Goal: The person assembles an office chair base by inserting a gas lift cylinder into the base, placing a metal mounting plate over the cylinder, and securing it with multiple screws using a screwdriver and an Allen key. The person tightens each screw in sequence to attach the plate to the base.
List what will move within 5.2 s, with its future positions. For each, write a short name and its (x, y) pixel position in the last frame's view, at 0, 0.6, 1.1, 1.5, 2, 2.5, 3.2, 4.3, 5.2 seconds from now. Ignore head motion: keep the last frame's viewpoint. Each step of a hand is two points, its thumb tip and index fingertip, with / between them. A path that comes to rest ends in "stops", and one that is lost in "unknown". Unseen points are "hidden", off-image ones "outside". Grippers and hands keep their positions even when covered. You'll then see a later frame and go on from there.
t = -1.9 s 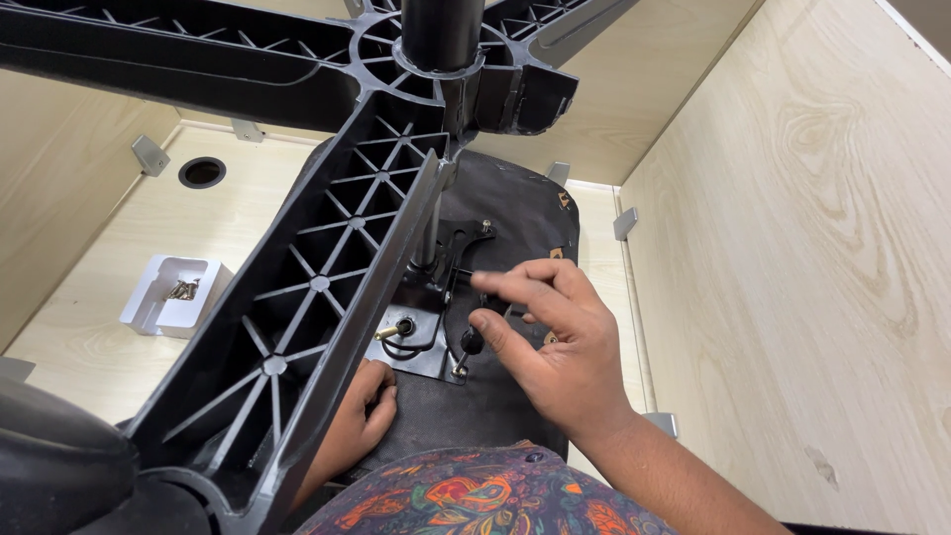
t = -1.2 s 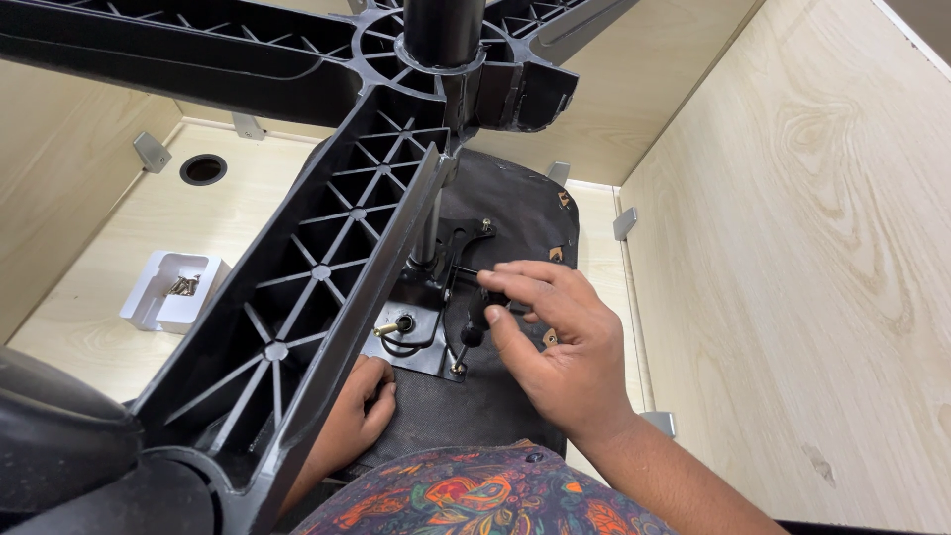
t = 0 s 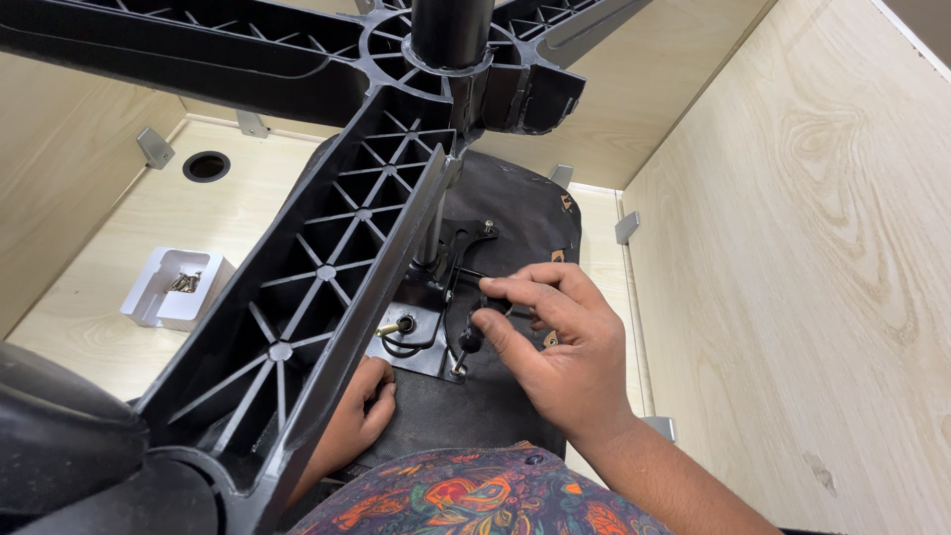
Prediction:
right hand: (484, 321)/(488, 287) (497, 313)/(487, 275) (493, 316)/(486, 275) (497, 309)/(491, 263) (491, 317)/(495, 276) (489, 316)/(492, 280) (493, 320)/(497, 279) (492, 323)/(489, 283) (489, 324)/(496, 277)

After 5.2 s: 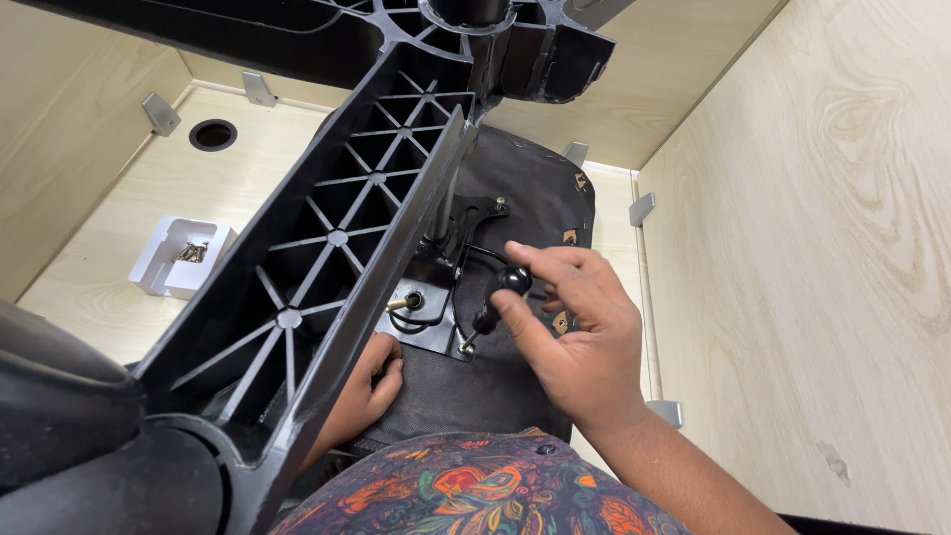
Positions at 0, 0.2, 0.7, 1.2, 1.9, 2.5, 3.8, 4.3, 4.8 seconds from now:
right hand: (503, 302)/(510, 254) (515, 304)/(507, 263) (514, 294)/(506, 251) (506, 295)/(508, 256) (509, 301)/(503, 272) (496, 309)/(500, 267) stops

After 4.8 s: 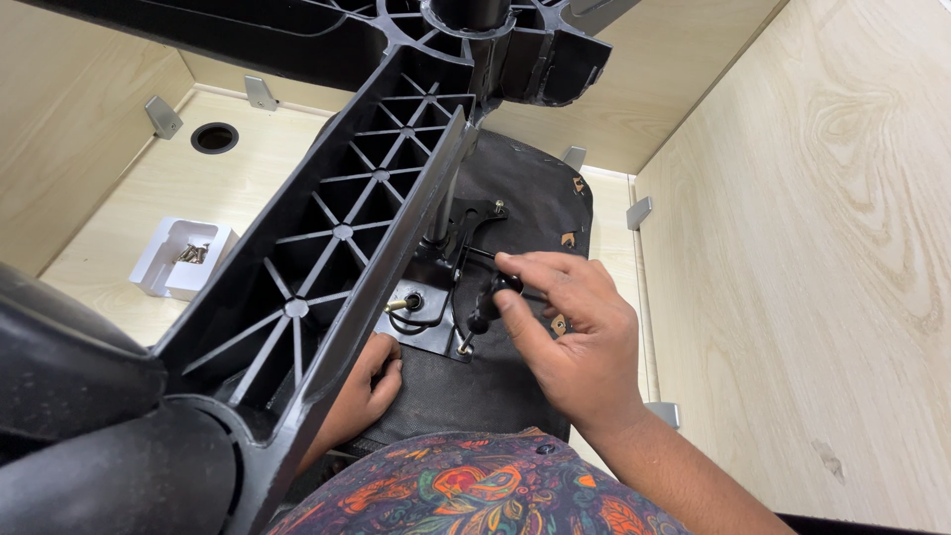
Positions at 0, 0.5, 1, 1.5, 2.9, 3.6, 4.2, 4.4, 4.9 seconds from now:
black-handled screwdriver: (483, 314) (484, 318) (481, 319) (483, 316) (486, 315) (489, 320) (499, 332) (494, 341) (492, 332)
right hand: (507, 302)/(506, 264) (493, 310)/(500, 273) (488, 316)/(493, 278) (505, 309)/(498, 271) (507, 300)/(504, 257) (501, 321)/(505, 280) (515, 329)/(501, 288) (503, 341)/(501, 298) (518, 327)/(507, 288)

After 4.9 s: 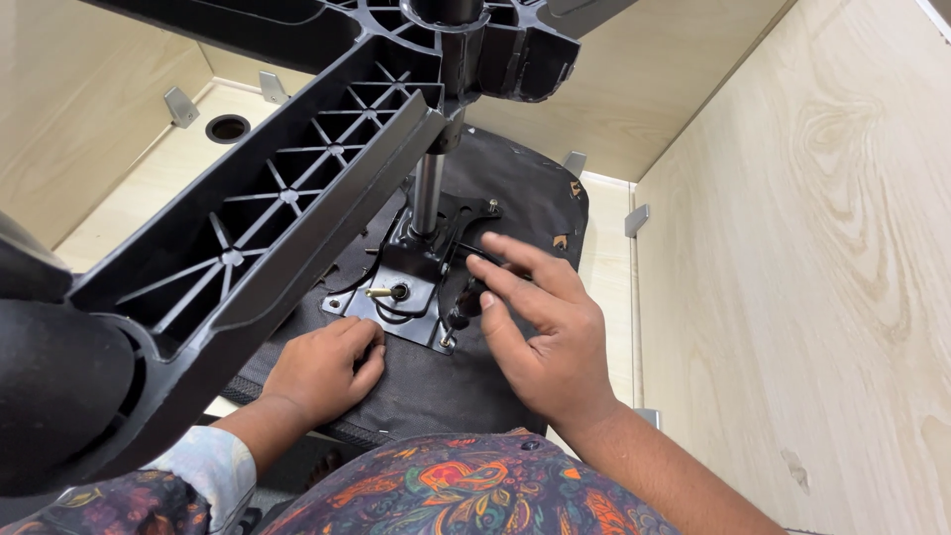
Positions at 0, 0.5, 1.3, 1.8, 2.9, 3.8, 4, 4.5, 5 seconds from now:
black-handled screwdriver: (464, 308) (466, 302) (460, 301) (462, 298) (461, 300) (476, 303) (466, 299) (476, 304) (477, 291)
right hand: (489, 305)/(478, 267) (488, 300)/(477, 264) (485, 298)/(469, 257) (477, 291)/(473, 255) (454, 296)/(470, 264) (459, 290)/(518, 289) (458, 298)/(469, 256) (452, 291)/(511, 294) (471, 278)/(498, 233)

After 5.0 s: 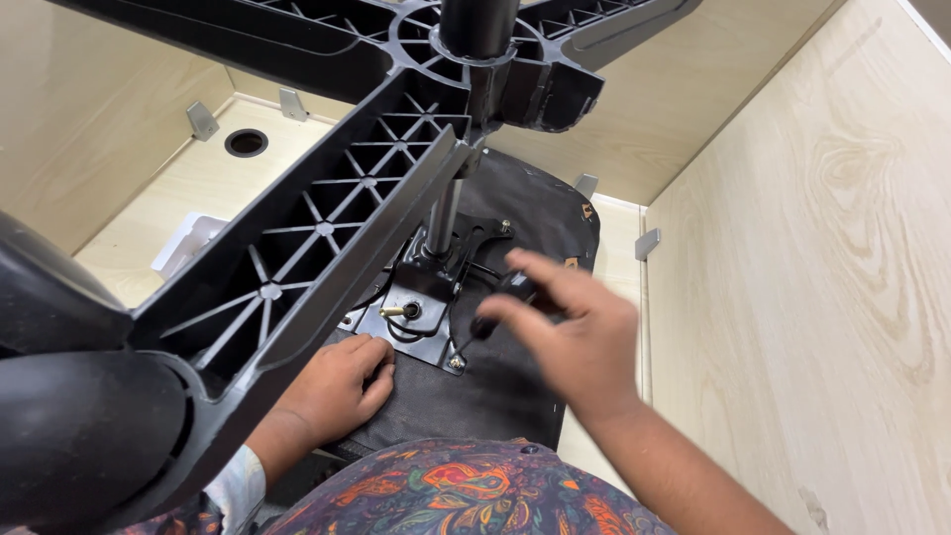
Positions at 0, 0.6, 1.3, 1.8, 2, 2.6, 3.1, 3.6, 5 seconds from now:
black-handled screwdriver: (492, 315) (554, 190) (557, 186) (553, 184) (549, 182) (536, 175) (530, 173) stops
right hand: (487, 303)/(514, 258) (566, 170)/(587, 148) (568, 164)/(588, 139) (564, 160)/(584, 134) (558, 160)/(586, 137) (562, 135)/(570, 144) (547, 126)/(559, 137) (546, 140)/(559, 138) (538, 140)/(557, 137)

